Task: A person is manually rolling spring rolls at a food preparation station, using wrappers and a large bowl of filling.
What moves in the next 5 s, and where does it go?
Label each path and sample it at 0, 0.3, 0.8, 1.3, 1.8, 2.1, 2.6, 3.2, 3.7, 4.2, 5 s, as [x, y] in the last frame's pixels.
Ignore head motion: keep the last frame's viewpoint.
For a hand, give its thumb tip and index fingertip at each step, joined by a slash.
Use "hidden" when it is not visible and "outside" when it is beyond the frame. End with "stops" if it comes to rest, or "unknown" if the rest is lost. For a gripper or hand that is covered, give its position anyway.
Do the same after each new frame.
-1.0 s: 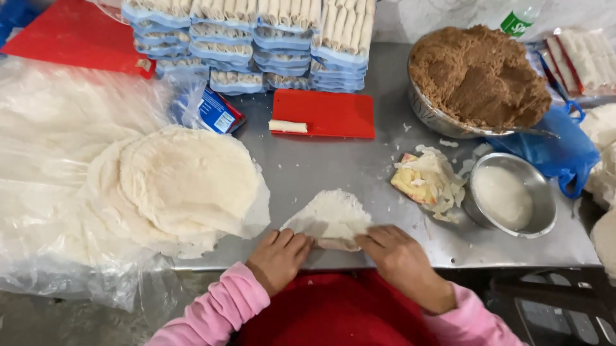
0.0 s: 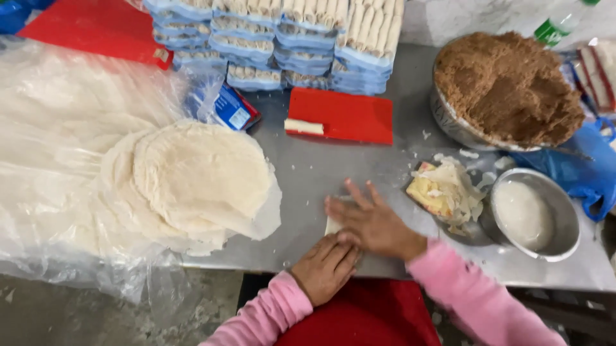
spring roll: [339, 226] [337, 224] [346, 223] [349, 218] [353, 207] [352, 193] [340, 172] [312, 126] [304, 116] stops
thin round wrapper: hidden hidden hidden hidden hidden hidden hidden hidden hidden [348, 239] [355, 214]
left hand: [355, 268]/[357, 251] [357, 270]/[358, 249] [362, 287]/[352, 243] [346, 233]/[340, 228] [343, 196]/[340, 186] [344, 190]/[342, 184] [331, 166]/[333, 160] [314, 139]/[300, 103] [281, 211]/[268, 192] [318, 221]/[325, 214] [349, 281]/[358, 235]
right hand: [343, 237]/[328, 205] [336, 234]/[324, 206] [354, 261]/[359, 249] [355, 231]/[361, 230] [362, 198]/[367, 196] [361, 190]/[364, 189] [349, 178]/[343, 162] [316, 120]/[308, 115] [367, 157]/[361, 137] [369, 234]/[372, 229] [485, 207]/[501, 195]

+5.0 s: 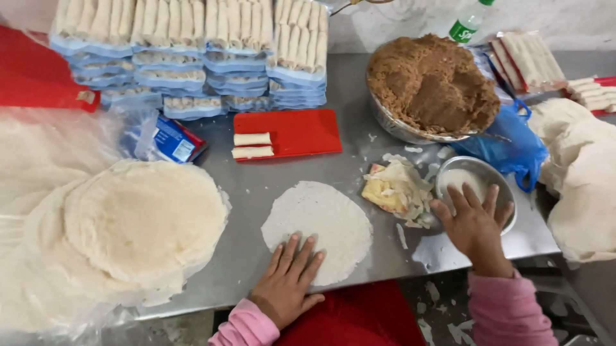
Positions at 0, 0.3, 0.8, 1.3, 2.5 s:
metal spoon: [491, 136] [491, 136] [491, 136] [497, 113] [338, 235]
left hand: [324, 298]/[323, 251] [324, 297]/[326, 257] [326, 299]/[326, 258] [325, 300]/[327, 258] [321, 268]/[291, 229]
right hand: [436, 202]/[449, 187] [343, 220]/[338, 194] [368, 193]/[358, 172] [512, 101]/[520, 104] [375, 229]/[357, 226]

